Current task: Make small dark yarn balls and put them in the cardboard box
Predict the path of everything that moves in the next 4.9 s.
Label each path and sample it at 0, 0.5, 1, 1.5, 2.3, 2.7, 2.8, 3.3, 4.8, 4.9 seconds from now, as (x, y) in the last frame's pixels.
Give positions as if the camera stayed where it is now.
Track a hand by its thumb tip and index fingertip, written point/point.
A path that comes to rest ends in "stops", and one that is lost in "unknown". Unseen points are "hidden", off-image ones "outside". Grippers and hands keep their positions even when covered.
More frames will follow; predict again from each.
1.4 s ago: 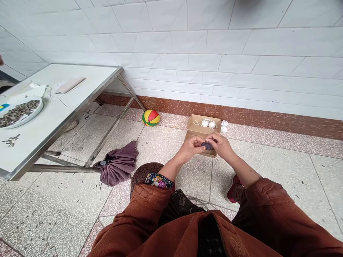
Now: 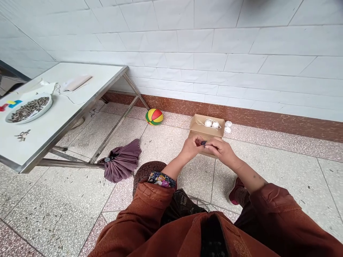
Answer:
dark yarn ball: (204, 143) (212, 147) (204, 138) (208, 142) (206, 141) (213, 148) (213, 147) (204, 139) (204, 141) (208, 144)
left hand: (207, 147)/(202, 143) (211, 150)/(208, 139) (205, 140)/(205, 135) (210, 144)/(208, 141) (210, 143)/(205, 141) (214, 150)/(210, 146) (214, 149)/(211, 143) (207, 140)/(205, 139) (209, 144)/(204, 140) (213, 149)/(207, 144)
right hand: (206, 146)/(205, 148) (208, 143)/(208, 146) (207, 143)/(206, 144) (208, 145)/(208, 146) (211, 146)/(209, 148) (212, 140)/(212, 143) (212, 140)/(212, 143) (212, 144)/(210, 146) stops

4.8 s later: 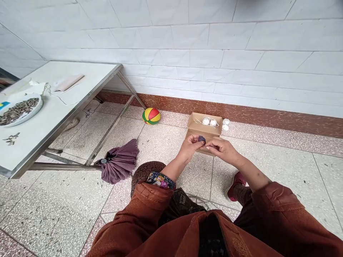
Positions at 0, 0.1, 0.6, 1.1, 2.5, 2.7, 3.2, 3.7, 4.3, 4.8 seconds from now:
dark yarn ball: (202, 140) (206, 144) (199, 137) (204, 138) (201, 139) (207, 145) (203, 141) (204, 139) (206, 142) (211, 150)
left hand: (207, 143)/(201, 139) (211, 148)/(204, 143) (204, 139)/(197, 137) (206, 142)/(201, 138) (205, 141)/(202, 138) (210, 149)/(207, 141) (207, 144)/(201, 136) (206, 142)/(205, 136) (208, 146)/(208, 137) (212, 154)/(211, 136)

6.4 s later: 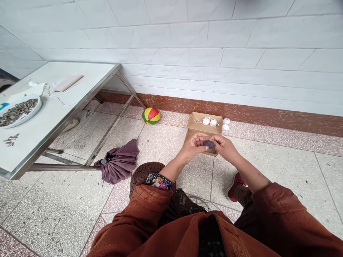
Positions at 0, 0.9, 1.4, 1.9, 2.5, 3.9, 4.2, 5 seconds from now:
dark yarn ball: (209, 144) (202, 140) (204, 139) (209, 142) (209, 145) (209, 146) (203, 140) (198, 144)
left hand: (210, 148)/(206, 138) (206, 144)/(200, 138) (206, 142)/(200, 137) (209, 146)/(205, 139) (211, 148)/(208, 140) (211, 151)/(207, 142) (206, 144)/(201, 137) (203, 148)/(196, 142)
right hand: (209, 140)/(209, 144) (204, 150)/(203, 153) (204, 149)/(204, 153) (208, 143)/(206, 145) (211, 140)/(210, 143) (211, 139)/(210, 143) (206, 148)/(205, 151) (201, 152)/(200, 153)

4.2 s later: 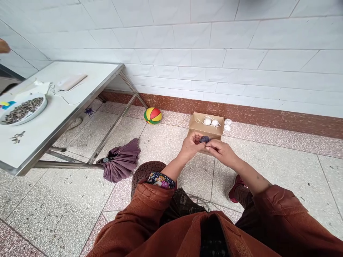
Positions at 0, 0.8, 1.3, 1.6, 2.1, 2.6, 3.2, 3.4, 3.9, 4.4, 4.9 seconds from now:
dark yarn ball: (205, 140) (199, 144) (205, 149) (218, 161) (221, 142) (205, 146) (206, 163) (197, 151) (191, 144) (202, 133) (204, 125)
left hand: (208, 145)/(202, 137) (204, 148)/(198, 142) (208, 154)/(201, 146) (220, 166)/(215, 156) (225, 145)/(217, 139) (203, 151)/(202, 145) (204, 168)/(203, 158) (195, 159)/(193, 149) (186, 154)/(185, 135) (199, 142)/(199, 120) (206, 130)/(202, 116)
right hand: (207, 148)/(207, 151) (203, 152)/(201, 153) (208, 156)/(205, 157) (219, 147)/(218, 150) (221, 155)/(216, 155) (207, 142)/(207, 145) (209, 147)/(208, 149) (200, 156)/(200, 159) (193, 137)/(194, 140) (201, 120)/(203, 123) (205, 128)/(204, 132)

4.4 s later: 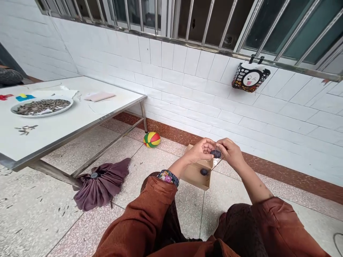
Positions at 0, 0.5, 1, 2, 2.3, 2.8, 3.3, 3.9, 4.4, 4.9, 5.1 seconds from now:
dark yarn ball: (215, 153) (212, 151) (213, 153) (216, 157) (213, 154) (217, 159) (213, 155) (217, 163) (215, 159) (211, 156) (217, 162)
left hand: (215, 158)/(213, 145) (213, 155)/(210, 145) (214, 156)/(212, 150) (218, 156)/(217, 152) (215, 155)/(213, 151) (218, 159)/(218, 153) (216, 157)/(215, 153) (218, 165)/(217, 155) (218, 160)/(217, 155) (214, 159)/(213, 154) (218, 163)/(217, 154)
right hand: (216, 145)/(215, 148) (214, 152)/(212, 155) (213, 159)/(212, 162) (219, 152)/(218, 157) (213, 159)/(211, 162) (218, 155)/(217, 158) (216, 160)/(214, 162) (218, 156)/(217, 158) (216, 158)/(216, 159) (216, 159)/(214, 161) (219, 155)/(219, 159)

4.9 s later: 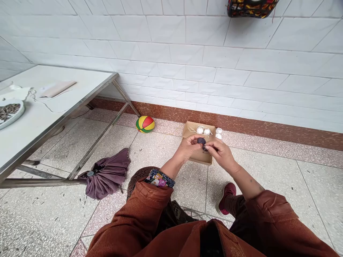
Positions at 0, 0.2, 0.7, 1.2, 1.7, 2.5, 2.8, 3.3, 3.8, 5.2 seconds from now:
dark yarn ball: (202, 141) (208, 149) (203, 141) (207, 147) (206, 146) (206, 146) (203, 143) (200, 141) (208, 147) (204, 146)
left hand: (204, 146)/(204, 138) (209, 152)/(209, 138) (204, 147)/(205, 139) (207, 151)/(209, 138) (207, 150)/(206, 139) (207, 150)/(207, 138) (207, 149)/(206, 141) (203, 144)/(203, 137) (208, 151)/(209, 139) (205, 151)/(207, 140)
right hand: (207, 146)/(205, 148) (211, 140)/(211, 144) (204, 148)/(203, 151) (208, 140)/(208, 145) (209, 141)/(208, 144) (206, 143)/(206, 147) (206, 146)/(205, 149) (202, 150)/(202, 154) (208, 141)/(207, 146) (205, 144)/(206, 148)

